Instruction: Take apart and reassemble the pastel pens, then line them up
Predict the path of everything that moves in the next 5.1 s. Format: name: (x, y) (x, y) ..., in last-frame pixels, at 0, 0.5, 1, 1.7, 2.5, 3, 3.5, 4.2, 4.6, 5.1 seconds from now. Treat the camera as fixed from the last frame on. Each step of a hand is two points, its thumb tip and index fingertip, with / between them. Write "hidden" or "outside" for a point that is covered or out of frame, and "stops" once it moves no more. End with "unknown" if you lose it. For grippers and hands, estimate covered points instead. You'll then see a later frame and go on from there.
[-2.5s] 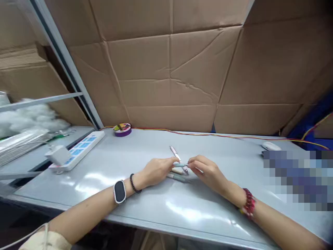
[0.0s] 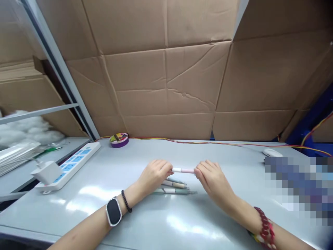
pink pen: (176, 170) (174, 174) (176, 177) (172, 181) (166, 172) (161, 167) (161, 175) (169, 176) (170, 178) (171, 178)
silver cone pen tip: hidden hidden hidden (188, 180) (196, 168) (203, 170) stops
left hand: (172, 171)/(170, 173) (171, 174)/(168, 179) (173, 177)/(172, 180) (174, 180)/(168, 185) (168, 178)/(177, 169) (166, 167)/(166, 168) (167, 173)/(170, 169) (168, 169)/(165, 157) (174, 180)/(173, 166) (177, 188)/(175, 170)
right hand: (197, 169)/(197, 178) (194, 174)/(192, 175) (195, 176)/(192, 178) (191, 180)/(188, 181) (200, 170)/(197, 171) (209, 173)/(205, 175) unknown

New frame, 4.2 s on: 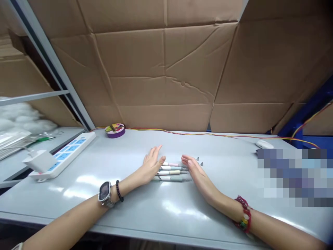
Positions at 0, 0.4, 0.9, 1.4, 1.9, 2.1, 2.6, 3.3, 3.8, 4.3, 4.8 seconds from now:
pale green pen: (168, 178) (168, 179) (169, 179) (169, 178) (169, 178) (169, 178) (168, 179) (166, 166) (167, 170) (170, 173) (171, 173)
silver cone pen tip: hidden hidden hidden hidden hidden hidden hidden (191, 161) (184, 169) (184, 173) (185, 174)
left hand: (164, 158)/(161, 147) (170, 168)/(169, 155) (172, 175)/(171, 160) (171, 174)/(172, 161) (170, 175)/(171, 162) (170, 175)/(171, 161) (170, 178)/(169, 176) (167, 167)/(168, 169) (169, 174)/(171, 169) (169, 176)/(175, 172) (170, 178)/(171, 177)
right hand: (189, 160)/(182, 157) (191, 159)/(182, 157) (190, 162)/(181, 158) (192, 175)/(191, 179) (188, 176)/(186, 180) (187, 175)/(184, 177) (199, 159)/(194, 158) (193, 162)/(191, 163) (187, 171)/(183, 170) (188, 173)/(182, 172) (186, 174)/(190, 183)

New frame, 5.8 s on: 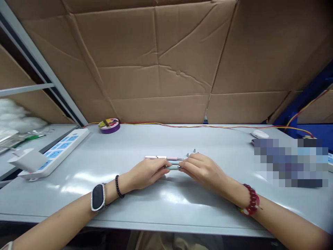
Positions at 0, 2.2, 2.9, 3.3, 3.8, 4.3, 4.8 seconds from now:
pink pen: (162, 158) (162, 158) (162, 158) (162, 158) (169, 149) (173, 150) (172, 151)
pale green pen: (166, 167) (169, 160) (173, 148) (162, 152) (152, 152) stops
silver cone pen tip: (180, 167) hidden (191, 147) (176, 152) hidden hidden hidden
left hand: (168, 169)/(171, 169) (170, 160)/(173, 149) (176, 150)/(174, 150) (170, 154)/(170, 154) (171, 148)/(171, 151) (173, 148)/(172, 153) (173, 151)/(172, 155)
right hand: (185, 166)/(186, 171) (183, 165)/(187, 166) (193, 145)/(194, 156) (192, 153)/(190, 156) (195, 143)/(194, 146) (193, 145)/(189, 143) (191, 150)/(186, 149)

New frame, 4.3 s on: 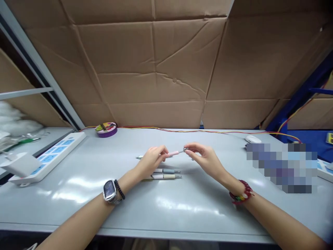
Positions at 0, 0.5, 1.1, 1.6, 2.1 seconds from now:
left hand: (168, 153)/(167, 157) (168, 156)/(168, 160) (172, 160)/(171, 163) (170, 158)/(170, 162) (172, 161)/(170, 163)
right hand: (188, 150)/(184, 148) (185, 155)/(182, 154) (185, 156)/(187, 165) (186, 158)/(184, 158) (183, 157)/(190, 176)

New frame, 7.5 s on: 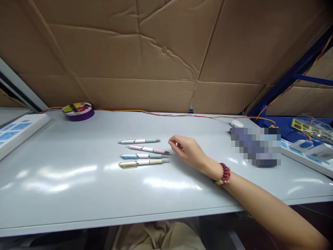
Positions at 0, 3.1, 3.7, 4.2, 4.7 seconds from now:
right hand: (173, 143)/(171, 148) (186, 140)/(182, 144) (183, 143)/(179, 144) (172, 147)/(169, 151) (167, 147)/(171, 152)

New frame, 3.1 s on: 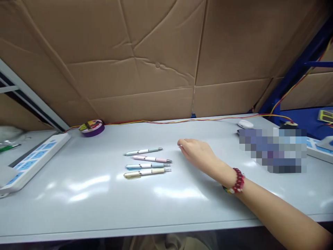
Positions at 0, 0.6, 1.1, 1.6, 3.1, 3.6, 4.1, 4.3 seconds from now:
pink pen: (151, 159) (154, 160) (151, 159) (150, 160) (141, 166) stops
light blue pen: (147, 166) (147, 166) (147, 166) (147, 166) (147, 166) (148, 162) (146, 156) (146, 158)
right hand: (187, 148)/(184, 152) (185, 150)/(181, 153) (173, 156)/(171, 160) (168, 156)/(173, 161) (179, 155)/(178, 157) (181, 154)/(179, 157) (175, 146)/(169, 143) (172, 147)/(168, 145)

